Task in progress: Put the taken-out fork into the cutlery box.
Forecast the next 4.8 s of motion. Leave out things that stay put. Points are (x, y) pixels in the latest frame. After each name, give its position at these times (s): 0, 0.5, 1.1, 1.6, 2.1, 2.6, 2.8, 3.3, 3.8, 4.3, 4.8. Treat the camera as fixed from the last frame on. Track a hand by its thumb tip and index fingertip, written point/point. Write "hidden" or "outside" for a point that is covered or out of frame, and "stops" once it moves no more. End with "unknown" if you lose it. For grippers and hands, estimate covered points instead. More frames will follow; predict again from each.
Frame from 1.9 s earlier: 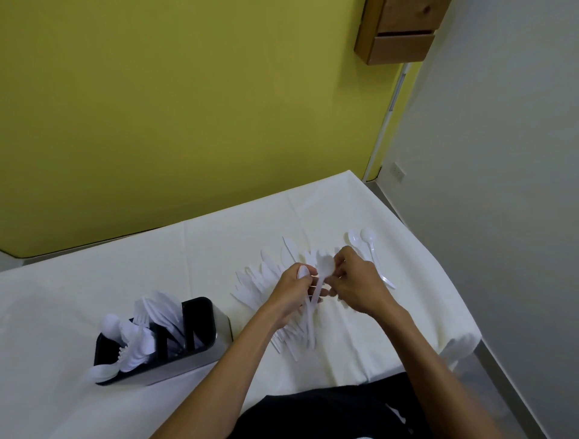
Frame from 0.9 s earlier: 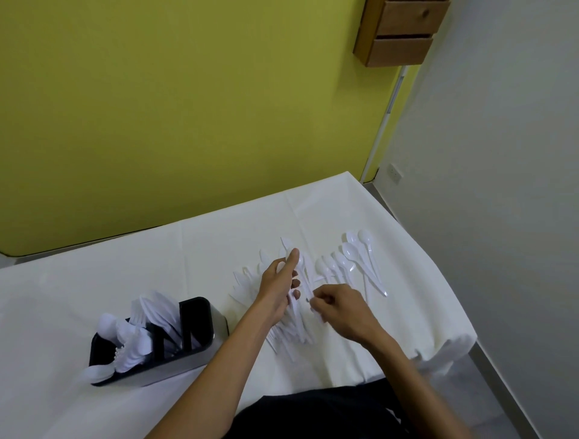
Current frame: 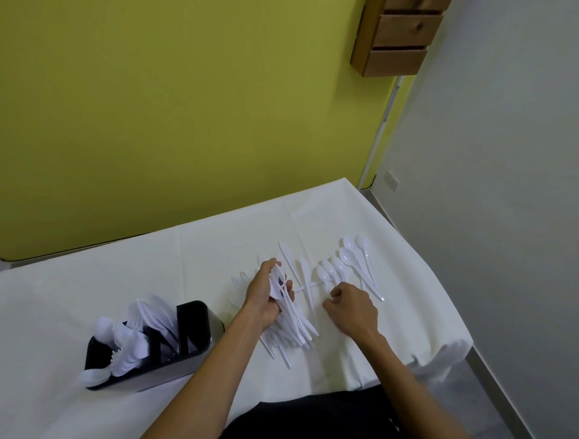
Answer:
bunch of white plastic spoons: (285, 299) (294, 302) (292, 303) (286, 305) (295, 299) (272, 290) (247, 297) (230, 287) (88, 300) (61, 344) (64, 346)
left hand: (279, 263)/(283, 268) (287, 274)/(290, 277) (287, 264)/(286, 271) (276, 259)/(279, 272) (289, 246)/(290, 261) (252, 242)/(265, 251) (224, 239)/(236, 248) (222, 269)/(221, 277) outside/(7, 269) (16, 318)/(18, 311) (9, 331)/(19, 314)
right hand: (332, 302)/(333, 300) (310, 298)/(310, 307) (300, 301)/(317, 318) (350, 303)/(353, 306) (306, 296)/(317, 314) (288, 290)/(299, 321) (254, 292)/(255, 322) (244, 322)/(235, 311) (162, 288)/(154, 297) (180, 318)/(175, 310) (180, 314)/(178, 311)

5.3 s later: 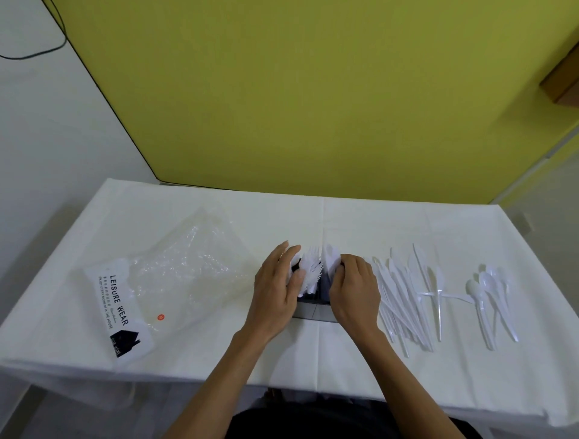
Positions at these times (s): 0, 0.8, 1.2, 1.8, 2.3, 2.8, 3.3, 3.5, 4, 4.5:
small bunch of white plastic spoons: (492, 301) (492, 301) (492, 301) (492, 301) (496, 288) (438, 303) (444, 296) (441, 298) (419, 284) (390, 252)
left hand: (298, 268)/(298, 249) (326, 231)/(326, 236) (420, 263)/(419, 267) (436, 286)/(434, 294) (457, 270)/(463, 276) (487, 271)/(463, 277) (453, 265)/(455, 271) (454, 272)/(455, 274) (443, 251)/(441, 257) (406, 213)/(404, 222)
right hand: (348, 270)/(341, 274) (353, 269)/(339, 265) (431, 295)/(422, 278) (488, 327)/(489, 328) (507, 309)/(508, 307) (488, 314)/(496, 319) (512, 304)/(519, 312) (516, 321)/(525, 328) (458, 304)/(446, 306) (424, 307)/(419, 283)

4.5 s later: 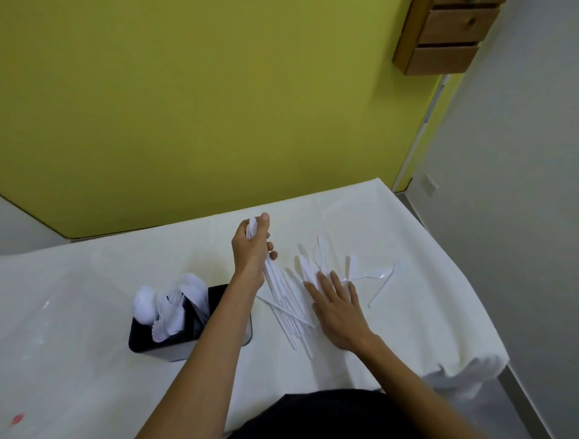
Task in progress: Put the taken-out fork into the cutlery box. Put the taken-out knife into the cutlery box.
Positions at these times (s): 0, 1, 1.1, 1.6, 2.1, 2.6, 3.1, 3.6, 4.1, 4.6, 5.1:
small bunch of white plastic spoons: (266, 258) (76, 328) (91, 340) (141, 302) (140, 316) stops
bunch of white plastic knives: (289, 306) (289, 306) (289, 306) (289, 306) (289, 306) (289, 306) (278, 316) (276, 328) (280, 321) (278, 317) (277, 293)
left hand: (265, 215)/(266, 225) (10, 274)/(23, 295) (33, 286)/(44, 309) (134, 306)/(130, 292) (215, 294)/(215, 265) (283, 319)/(283, 333) (272, 291)/(275, 296) (280, 289)/(270, 300) (280, 291)/(271, 293) (285, 286)/(279, 302) (286, 273)/(284, 283)
right hand: (318, 301)/(311, 277) (201, 303)/(194, 302) (206, 300)/(202, 296) (202, 303)/(194, 311) (272, 312)/(279, 304) (315, 321)/(312, 322) (291, 319)/(296, 317) (308, 329)/(308, 333) (293, 311)/(306, 323) (306, 324)/(317, 326) (302, 315)/(302, 318)

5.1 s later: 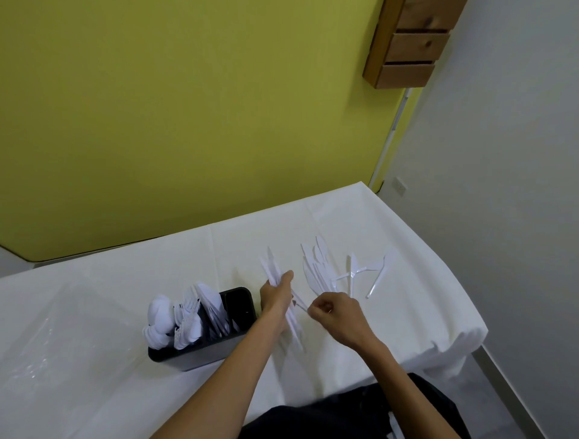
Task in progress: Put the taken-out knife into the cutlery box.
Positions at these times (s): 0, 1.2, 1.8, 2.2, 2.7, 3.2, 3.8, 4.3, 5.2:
bunch of white plastic knives: (281, 294) (220, 253) (207, 280) (206, 276) (215, 299) (227, 308) (212, 307) stops
bunch of white plastic knives: (318, 272) (318, 272) (318, 272) (318, 272) (318, 272) (318, 272) (318, 272) (318, 272) (287, 322)
left hand: (290, 273)/(288, 284) (241, 240)/(238, 266) (219, 265)/(212, 290) (224, 271)/(192, 262) (191, 273)/(202, 271) (210, 279)/(214, 271) (299, 311)/(299, 313) (291, 303)/(293, 302) (276, 283)/(277, 292)
right hand: (312, 310)/(312, 313) (295, 279)/(278, 282) (244, 300)/(233, 286) (245, 298)/(229, 285) (245, 298)/(235, 285) (244, 294)/(236, 284) (319, 319)/(325, 325) (327, 303)/(334, 298) (322, 304)/(332, 304)

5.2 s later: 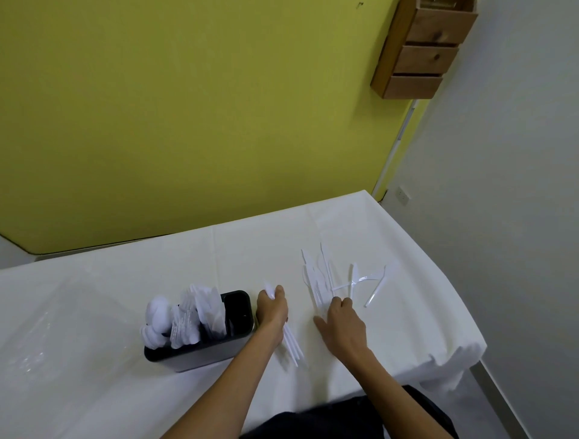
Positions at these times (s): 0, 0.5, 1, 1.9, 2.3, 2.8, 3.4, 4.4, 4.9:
bunch of white plastic knives: (284, 328) (291, 331) (286, 320) (292, 288) (313, 273) (288, 268) (197, 280) (202, 315) (204, 315)
left hand: (276, 288)/(276, 297) (308, 282)/(288, 298) (282, 281)/(280, 291) (291, 255)/(293, 265) (315, 239)/(311, 246) (301, 238)/(297, 272) (221, 247)/(214, 272) (209, 279)/(219, 270) (221, 277)/(226, 273)
right hand: (321, 312)/(331, 312) (319, 325)/(331, 329) (321, 306)/(333, 322) (324, 299)/(320, 309) (337, 285)/(319, 281) (303, 289)/(293, 285) (245, 302)/(238, 287) stops

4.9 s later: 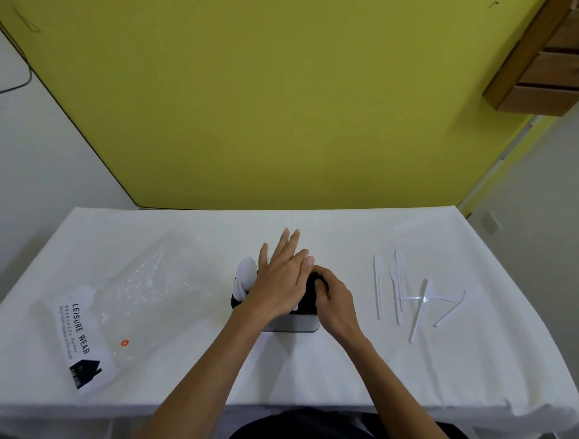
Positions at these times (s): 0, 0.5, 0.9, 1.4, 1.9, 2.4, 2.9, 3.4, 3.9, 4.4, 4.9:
small bunch of white plastic knives: (413, 298) (413, 298) (413, 298) (358, 302) (370, 286) (361, 297) (360, 295) (387, 295) (364, 285) (371, 281) (380, 236)
left hand: (309, 255)/(309, 253) (322, 254)/(313, 244) (387, 272)/(373, 295) (364, 284)/(363, 286) (396, 288)/(382, 294) (377, 283)/(374, 286) (386, 278)/(383, 284) (416, 281)/(409, 288) (382, 275)/(384, 276) (391, 255)/(391, 269) (409, 212)/(413, 233)
right hand: (322, 281)/(311, 269) (326, 276)/(315, 271) (386, 308)/(388, 307) (396, 298)/(407, 300) (397, 326)/(412, 313) (390, 320)/(394, 323) (431, 310)/(432, 310) (412, 304)/(419, 321) (439, 315)/(445, 319) (410, 312)/(410, 315) (430, 273)/(411, 271)

